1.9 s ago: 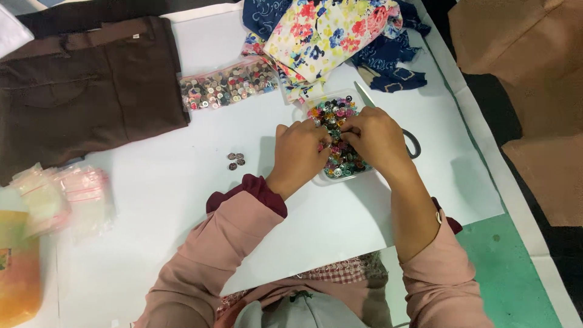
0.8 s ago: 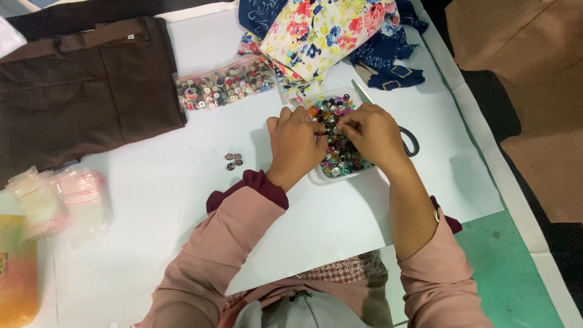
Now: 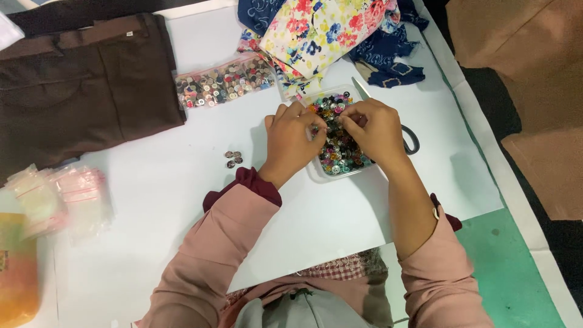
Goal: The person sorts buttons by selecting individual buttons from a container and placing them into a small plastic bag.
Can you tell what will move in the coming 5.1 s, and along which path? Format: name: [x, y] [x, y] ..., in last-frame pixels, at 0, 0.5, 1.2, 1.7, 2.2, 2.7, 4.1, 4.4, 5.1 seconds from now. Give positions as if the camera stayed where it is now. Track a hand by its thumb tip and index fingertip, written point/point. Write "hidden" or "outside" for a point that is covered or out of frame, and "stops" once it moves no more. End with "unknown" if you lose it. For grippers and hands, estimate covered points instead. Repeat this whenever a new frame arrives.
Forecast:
left hand: [321, 132]/[321, 130] [221, 155]/[220, 154] [219, 170]/[216, 169] [273, 140]/[269, 138] [309, 119]/[307, 115] [314, 117]/[318, 120] [231, 182]/[224, 177] [201, 188]/[197, 182] [98, 231]/[80, 225]
right hand: [343, 120]/[344, 116] [309, 120]/[308, 120] [247, 160]/[246, 155] [352, 102]/[348, 99] [344, 112]/[341, 109] [342, 110]/[342, 109] [244, 170]/[247, 169] [236, 169]/[238, 168] [102, 219]/[86, 217]

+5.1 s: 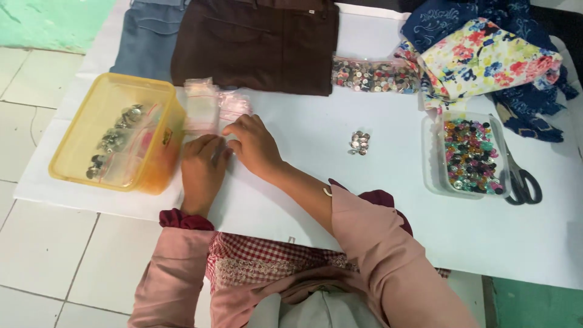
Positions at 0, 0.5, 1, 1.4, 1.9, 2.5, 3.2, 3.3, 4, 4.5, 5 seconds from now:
small clear zip bag: hidden [219, 143] [219, 143] [222, 145] [259, 147] [333, 121] [341, 128] [343, 125] [340, 121] stops
left hand: [228, 150]/[220, 139] [221, 148]/[214, 138] [218, 149]/[207, 138] [211, 139]/[207, 135] [257, 150]/[255, 139] [328, 124]/[335, 110] [351, 136]/[351, 111] [349, 132]/[348, 110] [348, 127]/[342, 105] [352, 129]/[343, 108] [348, 127]/[342, 107]
right hand: [234, 143]/[227, 135] [228, 137]/[230, 136] [229, 142]/[233, 139] [231, 134]/[235, 136] [262, 162]/[268, 162] [344, 120]/[341, 120] [351, 129]/[346, 123] [356, 117]/[349, 115] [360, 135]/[356, 132] [347, 117]/[345, 109] [364, 143]/[353, 137]

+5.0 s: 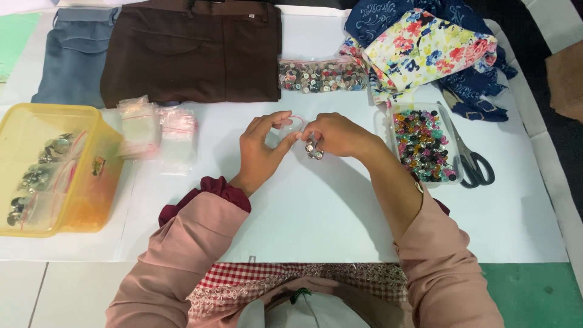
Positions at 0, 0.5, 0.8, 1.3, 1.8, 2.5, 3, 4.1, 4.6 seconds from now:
right hand: [321, 146]/[309, 142] [316, 131]/[314, 129] [318, 128]/[316, 122] [316, 142]/[313, 136] [319, 129]/[314, 123] [316, 122]/[311, 120] [306, 152]/[302, 148] [316, 165]/[306, 152] [318, 124]/[313, 120]

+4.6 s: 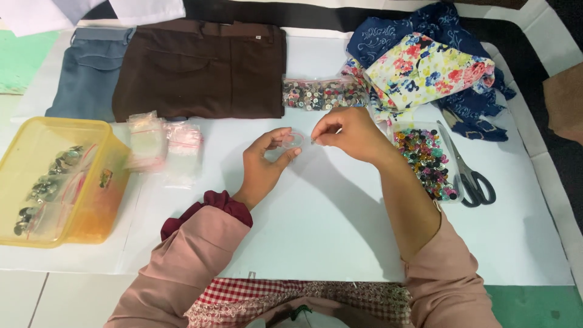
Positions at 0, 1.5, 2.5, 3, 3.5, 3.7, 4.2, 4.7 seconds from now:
small clear zip bag: [290, 143] [47, 172] hidden hidden hidden hidden hidden hidden
left hand: [300, 150]/[290, 129] [53, 180]/[47, 166] [42, 146]/[48, 149] [310, 150]/[312, 143] [403, 188]/[406, 179] [405, 182]/[407, 175] [410, 183]/[416, 179] [411, 184]/[413, 180]
right hand: [319, 141]/[314, 137] [76, 156]/[57, 158] [149, 137]/[142, 144] [417, 135]/[396, 126] [431, 183]/[426, 167] [427, 178]/[421, 167] [426, 190]/[429, 187] [426, 187]/[424, 183]

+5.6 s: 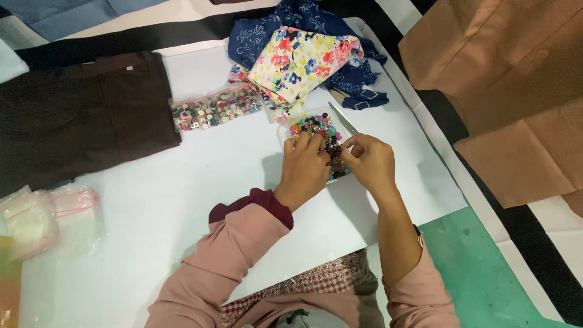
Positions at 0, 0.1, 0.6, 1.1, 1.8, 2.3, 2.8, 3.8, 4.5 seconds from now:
round silver button: hidden hidden hidden [250, 147] [225, 169] stops
left hand: [327, 165]/[324, 163] [326, 165]/[324, 164] [331, 155]/[327, 155] [233, 154]/[234, 151] [238, 161]/[230, 154] [317, 147]/[323, 139] [320, 144]/[323, 141] [322, 138]/[323, 133] [311, 146]/[313, 142]
right hand: [345, 152]/[346, 150] [344, 152]/[345, 151] [345, 153]/[347, 150] [258, 146]/[257, 145] [280, 139]/[269, 132] [344, 147]/[338, 143] [343, 146]/[337, 144] [329, 134]/[328, 131] [331, 142]/[331, 137]

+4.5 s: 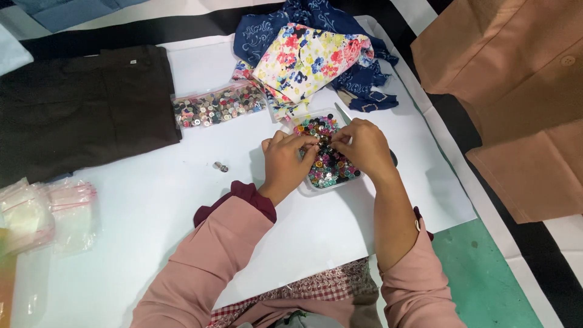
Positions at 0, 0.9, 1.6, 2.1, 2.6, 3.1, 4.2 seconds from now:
left hand: [314, 149]/[316, 144] [310, 150]/[313, 145] [310, 153]/[312, 151] [266, 159]/[270, 155] [212, 170]/[212, 167] [217, 172]/[218, 171] [322, 170]/[323, 170]
right hand: [335, 145]/[335, 140] [337, 148]/[337, 144] [332, 146]/[333, 144] [330, 128]/[331, 127] [233, 165]/[232, 166] [251, 153]/[244, 148] [349, 162]/[344, 158]

